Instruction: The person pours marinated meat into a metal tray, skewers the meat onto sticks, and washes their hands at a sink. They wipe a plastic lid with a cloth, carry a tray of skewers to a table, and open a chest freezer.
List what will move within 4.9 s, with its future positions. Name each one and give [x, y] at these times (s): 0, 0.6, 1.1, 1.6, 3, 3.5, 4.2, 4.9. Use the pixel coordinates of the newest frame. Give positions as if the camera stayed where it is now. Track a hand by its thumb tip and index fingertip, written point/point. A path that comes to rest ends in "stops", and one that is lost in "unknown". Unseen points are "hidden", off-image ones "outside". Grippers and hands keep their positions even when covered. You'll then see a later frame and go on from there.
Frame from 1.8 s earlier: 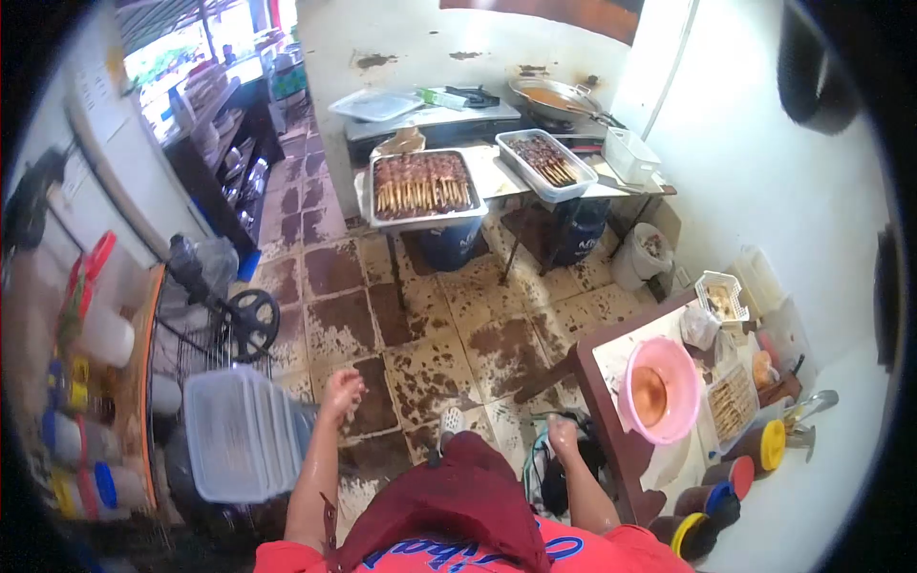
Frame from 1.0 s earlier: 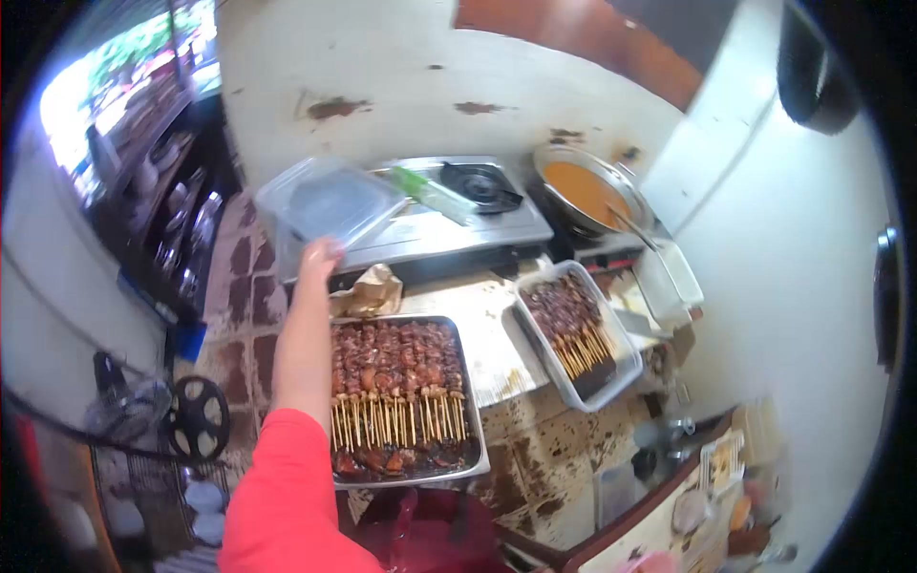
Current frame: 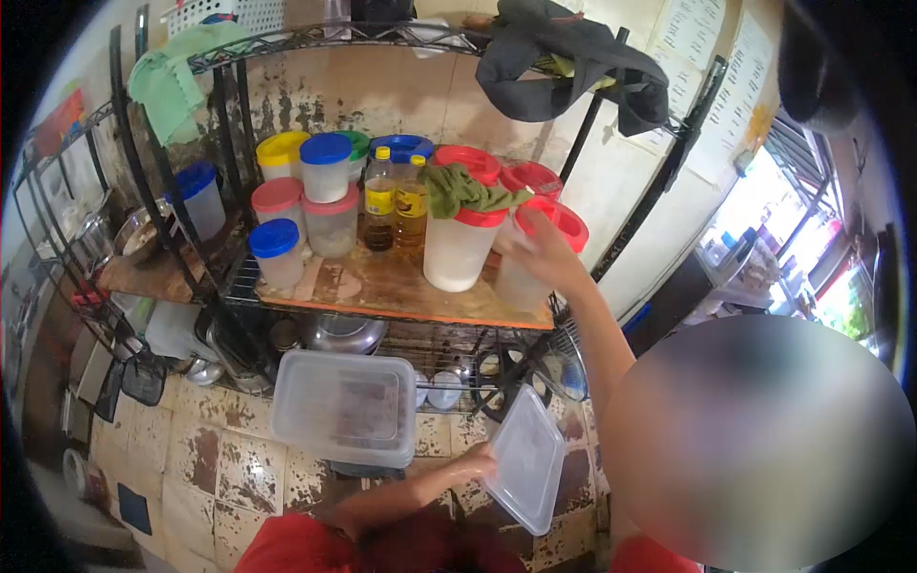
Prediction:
clear plastic lid: [524, 458] [559, 450] [674, 462] [653, 500] [761, 383] [768, 360] [789, 350] [796, 368]
green cloth: [466, 192] [600, 355] [600, 481] [704, 475] [748, 378] [772, 360] [788, 356] [791, 394]
left hand: [500, 467]/[501, 458] [522, 444]/[536, 423] [593, 498]/[623, 456] [586, 483]/[585, 481] [730, 381]/[736, 376] [743, 358]/[744, 362] [780, 348]/[782, 351] [784, 362]/[788, 363]
right hand: [505, 243]/[526, 208] [597, 374]/[622, 352] [622, 465]/[645, 448] [722, 479]/[710, 465] [746, 376]/[754, 364] [779, 340]/[782, 338] [792, 347]/[792, 347] [798, 390]/[797, 393]

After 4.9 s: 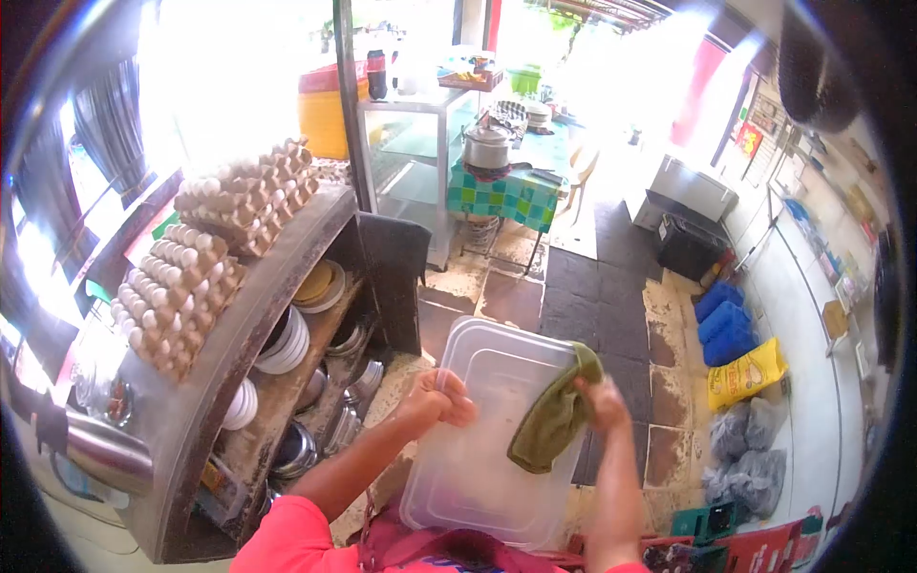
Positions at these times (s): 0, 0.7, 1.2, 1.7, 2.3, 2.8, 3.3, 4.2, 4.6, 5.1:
clear plastic lid: [496, 434] [600, 251] [671, 255] [648, 250] [654, 266] [635, 245] [601, 228] [599, 192] [587, 180] [545, 183]
green cloth: [556, 408] [597, 314] [675, 290] [686, 295] [699, 279] [692, 276] [607, 196] [595, 165] [584, 186] [551, 163]
left hand: [442, 411]/[460, 392] [545, 252]/[547, 233] [620, 267]/[620, 270] [620, 265]/[619, 275] [604, 265]/[608, 271] [623, 275]/[621, 256] [584, 259]/[585, 242] [576, 201]/[574, 211] [566, 197]/[567, 204] [557, 215]/[545, 200]
right hand: [574, 386]/[579, 379] [598, 329]/[611, 328] [660, 301]/[662, 300] [683, 296]/[682, 293] [695, 288]/[693, 287] [683, 293]/[683, 285] [590, 233]/[592, 209] [574, 197]/[570, 191] [579, 193]/[571, 198] [544, 190]/[538, 175]

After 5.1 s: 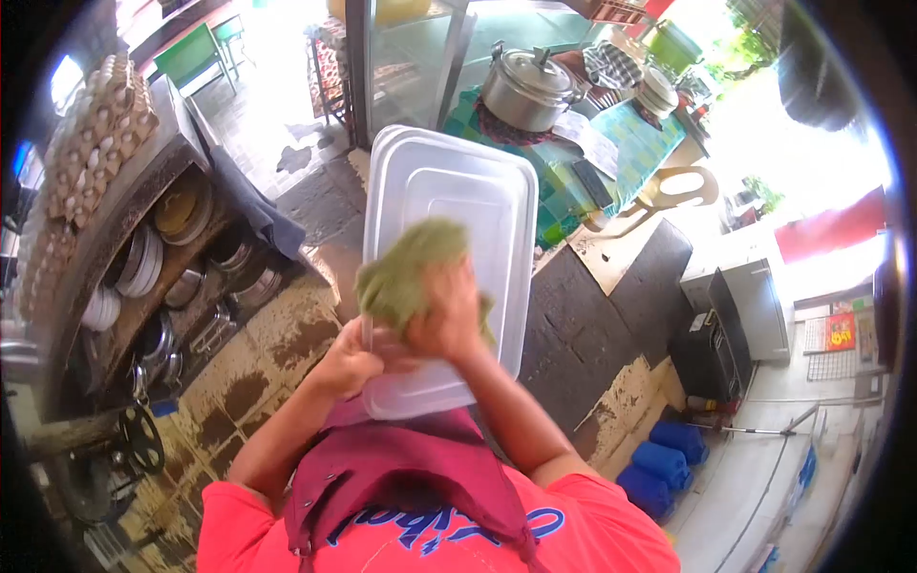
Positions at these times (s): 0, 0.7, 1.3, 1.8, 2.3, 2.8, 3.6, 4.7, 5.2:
clear plastic lid: [446, 265] [277, 210] [198, 206] [125, 418] [123, 457] [97, 503] hidden hidden outside
green cloth: [415, 275] [316, 170] [297, 173] [186, 199] [141, 248] hidden hidden hidden hidden
left hand: [385, 368]/[404, 309] [224, 289]/[250, 242] [159, 271]/[157, 266] [165, 479]/[168, 482] [145, 499]/[152, 497] [113, 532]/[117, 530] unknown
right hand: [417, 289]/[431, 245] [334, 203]/[348, 187] [222, 209]/[224, 215] [235, 194]/[216, 197] [149, 307]/[143, 309] [90, 479]/[91, 479] unknown

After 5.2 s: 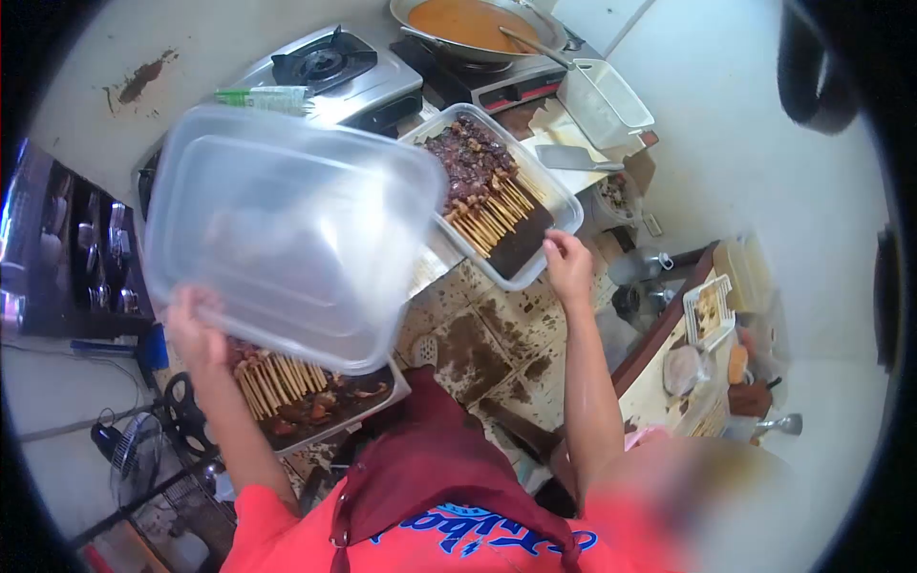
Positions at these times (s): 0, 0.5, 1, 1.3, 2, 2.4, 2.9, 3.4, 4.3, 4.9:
clear plastic lid: [287, 236] [283, 311] [223, 321] [178, 211] [230, 152] stops
marinated meat skewer: hidden hidden hidden [494, 162] [506, 142] [504, 145] [523, 144] [501, 149] [501, 149] hidden
marinated meat skewer: hidden hidden hidden hidden hidden [457, 180] [466, 163] [442, 166] [437, 188] hidden
marinated meat skewer: hidden hidden hidden hidden hidden hidden hidden hidden [477, 168] [487, 148]
marinated meat skewer: hidden hidden hidden hidden hidden hidden hidden hidden [460, 177] [442, 169]
left hand: [189, 288]/[189, 281] [204, 395]/[203, 391] [230, 422]/[231, 409] [166, 297]/[165, 295] [332, 148]/[323, 137] [519, 198]/[506, 212] [510, 178]/[509, 186] [500, 181]/[497, 187] [496, 204]/[497, 211] [488, 198]/[491, 206]
right hand: [545, 244]/[549, 235] [527, 183]/[526, 186] [519, 182]/[527, 181] [514, 185]/[521, 185] [542, 170]/[547, 175] [543, 173]/[547, 176] [558, 175]/[558, 177] [507, 204]/[504, 206] [510, 206]/[513, 206] [531, 183]/[538, 187]

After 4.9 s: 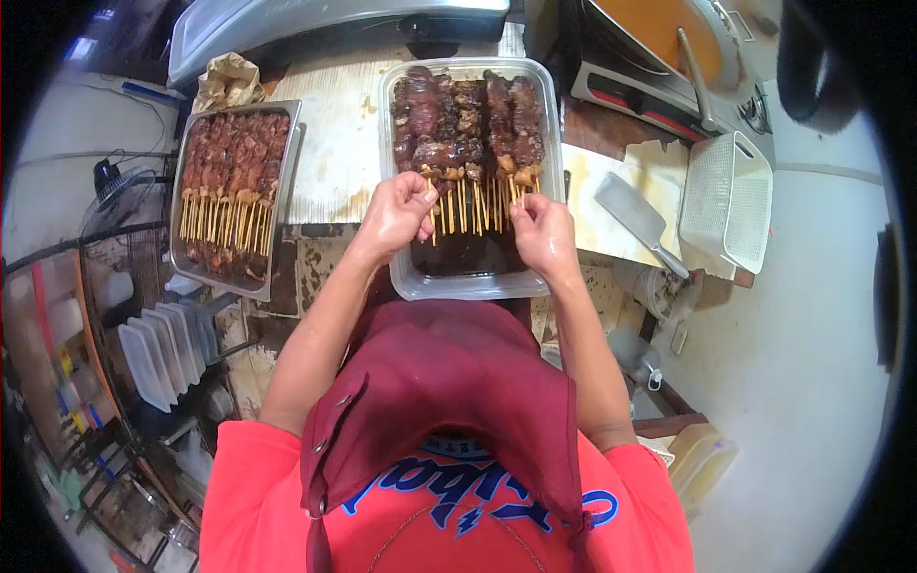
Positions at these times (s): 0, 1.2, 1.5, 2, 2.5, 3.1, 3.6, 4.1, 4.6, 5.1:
clear plastic lid: [236, 23] [236, 23] [236, 23] outside [319, 18] [488, 176] [461, 170] [447, 162] stops
metal tray of meat skewers: [234, 196] [234, 196] [234, 196] [234, 196] [234, 196] [234, 196] [234, 196] [234, 199] [217, 256] [140, 205]
left hand: [438, 190]/[436, 200] [387, 223]/[383, 213] [306, 189]/[306, 177] [181, 59]/[185, 67] [162, 62]/[168, 54] [395, 86]/[398, 63] [216, 139]/[212, 116] [172, 259]/[178, 224] [172, 283]/[175, 278] [111, 248]/[117, 240]
right hand: [515, 209]/[522, 220] [529, 205]/[542, 203] [576, 214]/[584, 201] [517, 270]/[527, 260] [544, 147]/[569, 130] [561, 264]/[571, 251] [469, 292]/[493, 275] [282, 269]/[285, 241] [252, 332]/[253, 304] [150, 241]/[153, 219]

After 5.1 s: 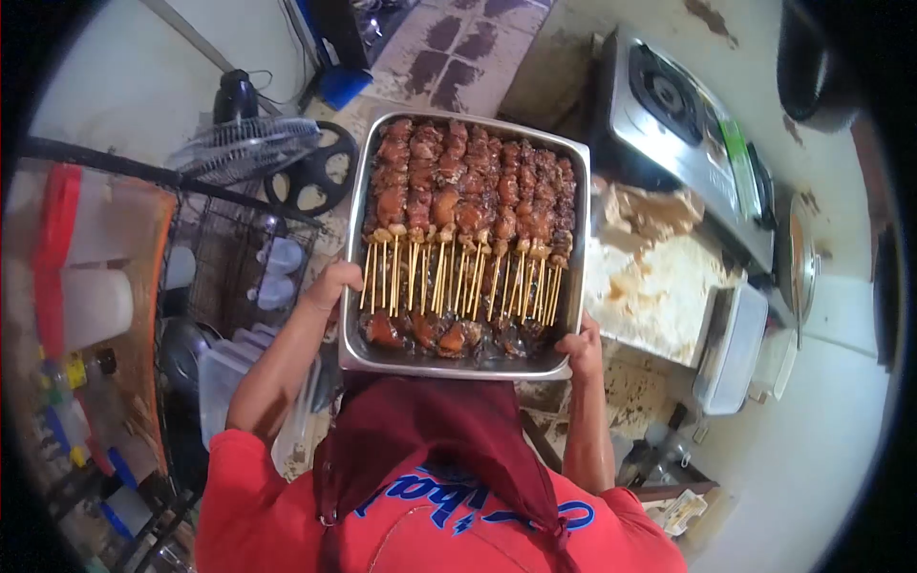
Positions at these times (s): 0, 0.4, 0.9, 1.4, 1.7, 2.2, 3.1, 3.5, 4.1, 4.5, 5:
metal tray of meat skewers: [466, 244] [458, 137] [454, 41] outside outside outside outside outside outside outside hidden
left hand: [354, 279]/[374, 270] [347, 166]/[350, 178] [377, 61]/[377, 67] outside outside outside outside outside outside outside outside
right hand: [564, 341]/[556, 306] [558, 186]/[545, 156] [519, 52]/[512, 44] outside outside outside outside outside outside outside outside

